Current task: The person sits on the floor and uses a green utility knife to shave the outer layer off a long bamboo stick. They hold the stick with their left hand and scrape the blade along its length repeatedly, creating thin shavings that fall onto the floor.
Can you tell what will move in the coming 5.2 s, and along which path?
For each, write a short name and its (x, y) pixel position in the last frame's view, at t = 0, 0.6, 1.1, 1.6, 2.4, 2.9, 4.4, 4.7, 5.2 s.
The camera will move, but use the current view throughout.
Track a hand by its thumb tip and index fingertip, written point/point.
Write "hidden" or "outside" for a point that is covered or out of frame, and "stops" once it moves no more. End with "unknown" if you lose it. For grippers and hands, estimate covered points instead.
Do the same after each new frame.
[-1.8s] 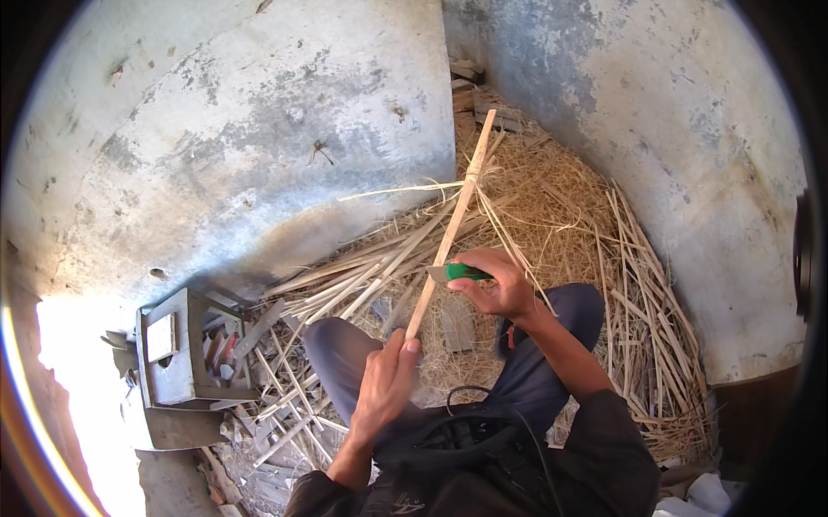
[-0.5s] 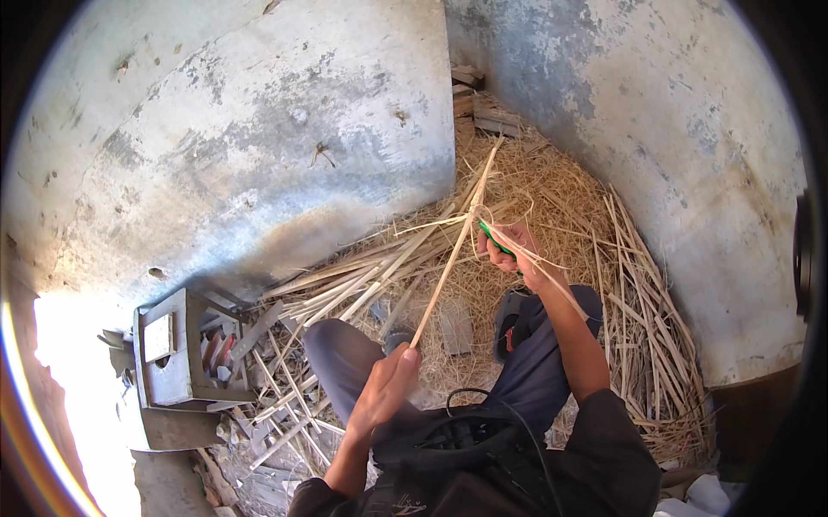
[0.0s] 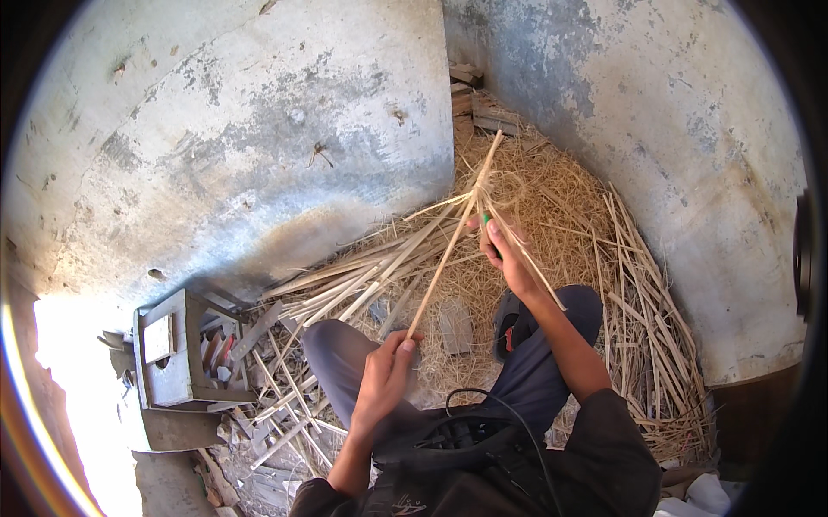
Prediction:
long bamboo strip: (448, 252) (425, 254) (428, 251) (448, 259) (474, 268) (455, 232) (448, 192) stops
green utility knife: (489, 229) (450, 268) (451, 268) (469, 253) (576, 199) (542, 216) (433, 302) (437, 297) (435, 292)
left hand: (410, 342)/(417, 339) (397, 327)/(422, 336) (397, 327)/(417, 338) (416, 328)/(436, 335) (391, 371)/(390, 356) (376, 327)/(392, 343) (392, 324)/(408, 326) (392, 322)/(402, 329) (391, 321)/(400, 326)
right hand: (489, 219)/(471, 225) (441, 279)/(444, 261) (441, 279)/(447, 260) (445, 264)/(437, 262) (569, 182)/(556, 185) (553, 202)/(521, 202) (426, 317)/(424, 280) (427, 310)/(431, 275) (428, 304)/(433, 270)

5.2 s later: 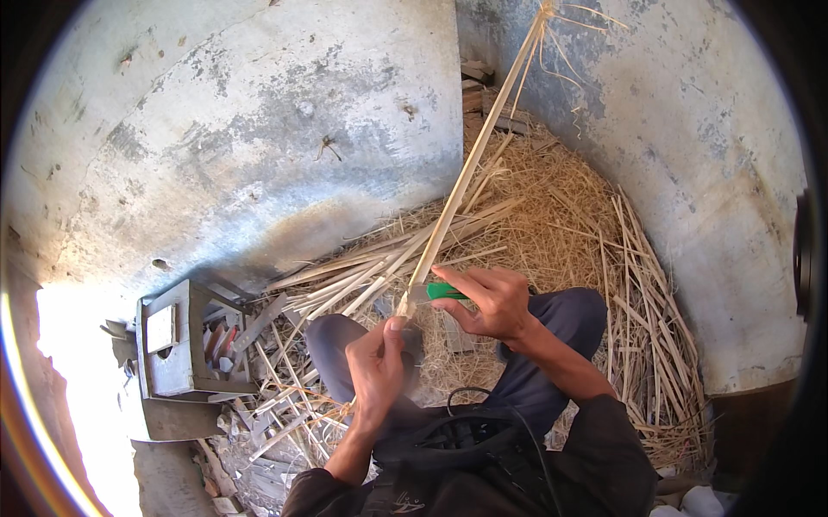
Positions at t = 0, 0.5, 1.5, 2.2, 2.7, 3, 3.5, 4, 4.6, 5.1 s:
long bamboo strip: (457, 195) (454, 201) (477, 275) (425, 203) (443, 198) (461, 198) (454, 195) (452, 198) (457, 200) (467, 218)
green utility knife: (441, 291) (454, 269) (562, 186) (468, 265) (439, 311) (436, 316) (434, 316) (435, 309) (457, 270) (500, 236)
left hand: (396, 319)/(405, 324) (393, 322)/(405, 327) (390, 378)/(395, 380) (380, 344)/(406, 341) (395, 338)/(413, 334) (404, 341)/(406, 324) (401, 339)/(402, 326) (401, 336)/(401, 323) (401, 340)/(400, 328) (395, 358)/(393, 344)
right hand: (434, 303)/(440, 269) (447, 279)/(453, 248) (550, 178)/(553, 177) (458, 275)/(460, 257) (433, 326)/(436, 301) (429, 331)/(433, 305) (427, 330)/(435, 301) (427, 322)/(438, 294) (450, 282)/(463, 262) (485, 239)/(496, 225)

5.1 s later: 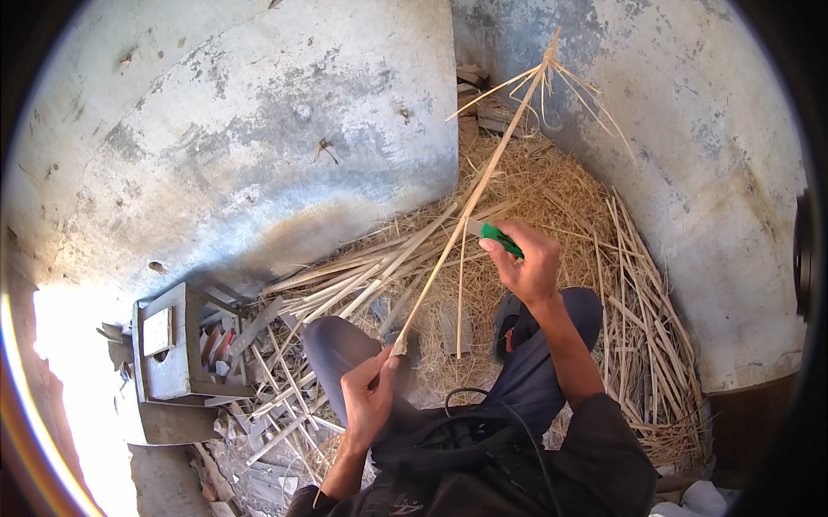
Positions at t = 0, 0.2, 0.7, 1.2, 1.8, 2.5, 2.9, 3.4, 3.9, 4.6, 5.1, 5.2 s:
long bamboo strip: (463, 220) (464, 222) (458, 229) (460, 246) (437, 198) (464, 196) (458, 195) (453, 195) (455, 206) (464, 235) (445, 244) (432, 231)
green utility knife: (495, 237) (496, 239) (500, 229) (559, 181) (438, 310) (434, 323) (435, 319) (435, 315) (475, 257) (510, 216) (537, 181) (523, 195)
left hand: (393, 358)/(390, 344) (390, 360)/(388, 346) (389, 369)/(387, 356) (386, 381)/(385, 368) (388, 339)/(404, 344) (404, 346)/(401, 325) (407, 345)/(405, 322) (404, 347)/(400, 325) (402, 358)/(401, 338) (393, 386)/(398, 371) (377, 386)/(390, 382) (373, 376)/(390, 375)
right hand: (481, 240)/(491, 226) (480, 243)/(490, 227) (486, 231)/(496, 218) (556, 181)/(550, 184) (429, 325)/(437, 302) (424, 338)/(435, 312) (427, 331)/(437, 308) (425, 328)/(439, 306) (458, 261)/(472, 251) (499, 214)/(506, 212) (534, 185)/(532, 190) (520, 198)/(518, 204)

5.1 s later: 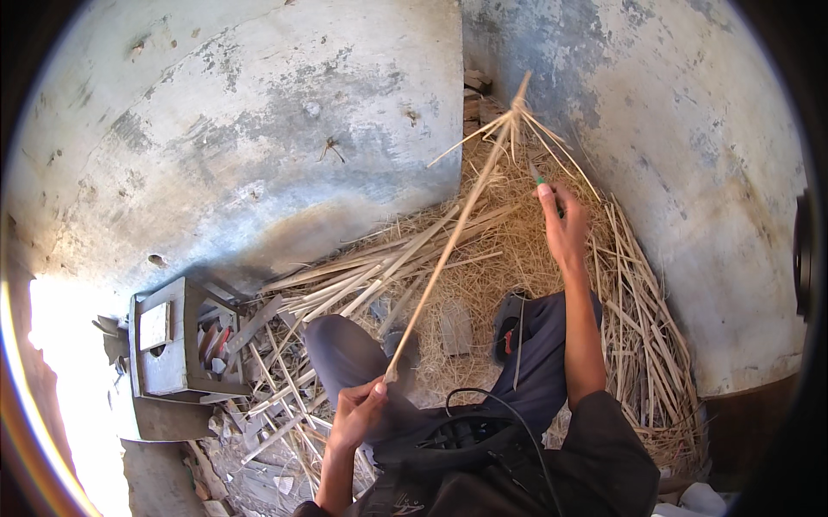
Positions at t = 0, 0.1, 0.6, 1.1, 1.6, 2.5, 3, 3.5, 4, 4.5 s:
long bamboo strip: (452, 243) (439, 230) (436, 196) (442, 197) (449, 196) (445, 199) (444, 200) (443, 199) (443, 208) (447, 219)
green utility knife: (542, 184) (528, 197) (436, 303) (435, 309) (436, 309) (438, 301) (437, 301) (437, 299) (455, 274) (470, 255)
left hand: (381, 382)/(393, 379) (378, 372)/(394, 372) (388, 335)/(408, 334) (396, 330)/(405, 350) (403, 333)/(401, 315) (401, 329)/(405, 333) (400, 332)/(400, 320) (397, 334)/(401, 327) (397, 346)/(400, 336) (400, 357)/(398, 342)
right hand: (540, 187)/(537, 193) (526, 199)/(523, 206) (429, 316)/(437, 294) (427, 322)/(433, 299) (428, 322)/(434, 299) (430, 313)/(441, 291) (428, 313)/(441, 293) (428, 311)/(442, 290) (441, 286)/(453, 266) (457, 261)/(467, 247)

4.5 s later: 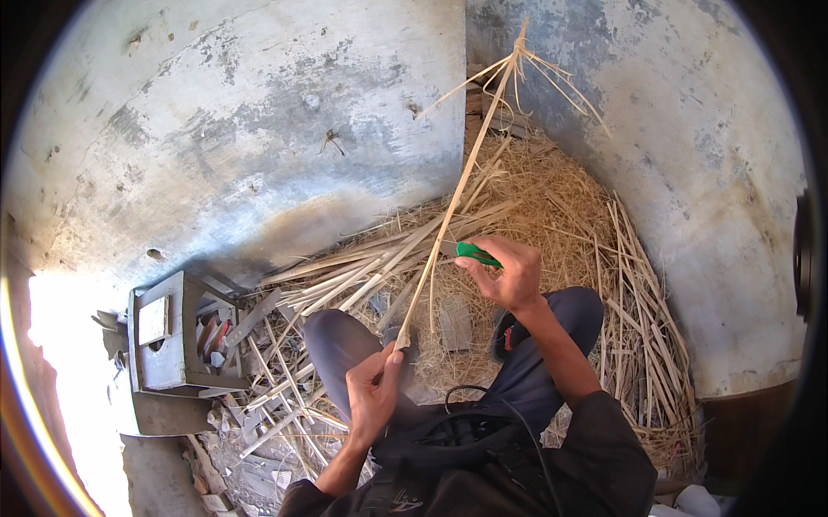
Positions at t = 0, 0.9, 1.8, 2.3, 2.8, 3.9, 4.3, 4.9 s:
long bamboo strip: (449, 215) (450, 239) (414, 230) (446, 211) (484, 218) (443, 190) (440, 191) (439, 196)
green utility knife: (472, 252) (494, 220) (517, 205) (495, 241) (505, 236) (442, 299) (441, 295) (448, 284)
left hand: (398, 354)/(397, 339) (392, 378)/(392, 364) (362, 364)/(389, 370) (391, 339)/(417, 348) (424, 332)/(423, 302) (401, 318)/(402, 315) (398, 319)/(400, 318) (398, 323)/(398, 328)
right hand: (459, 258)/(469, 244) (479, 222)/(488, 214) (504, 209)/(506, 205) (464, 251)/(458, 229) (470, 246)/(470, 232) (434, 313)/(437, 289) (433, 307)/(436, 284) (438, 296)/(442, 275)

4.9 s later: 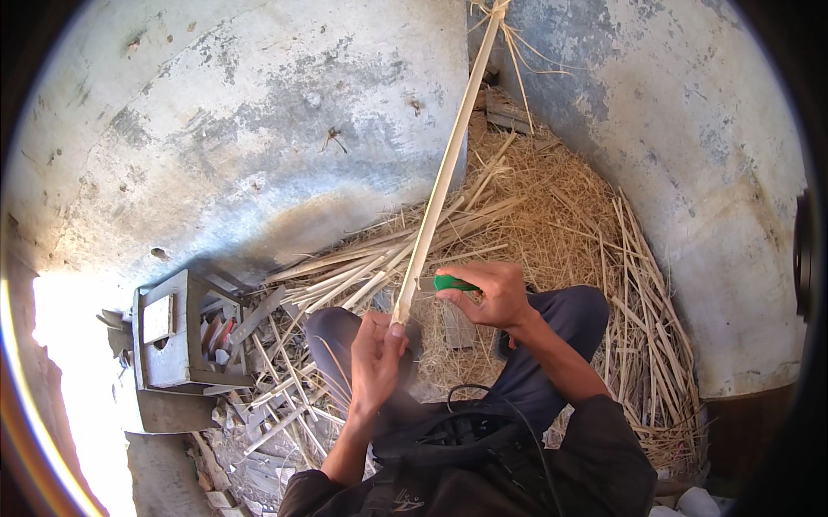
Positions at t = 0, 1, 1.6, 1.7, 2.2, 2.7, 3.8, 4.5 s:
long bamboo strip: (439, 194) (468, 240) (427, 207) (424, 197) (438, 188) (446, 188) (446, 193) (446, 207)
green utility knife: (448, 283) (523, 200) (499, 224) (498, 228) (446, 287) (437, 298) (437, 295) (454, 267)
left hand: (397, 323)/(398, 328) (396, 378)/(395, 380) (383, 347)/(387, 353) (380, 338)/(386, 347) (394, 322)/(399, 327) (400, 322)/(402, 325) (404, 325)/(399, 332) (403, 339)/(400, 346)
right hand: (438, 296)/(442, 274) (508, 202)/(510, 201) (485, 228)/(487, 220) (483, 233)/(485, 222) (439, 301)/(446, 278) (433, 310)/(433, 285) (432, 307)/(438, 281) (451, 273)/(458, 254)

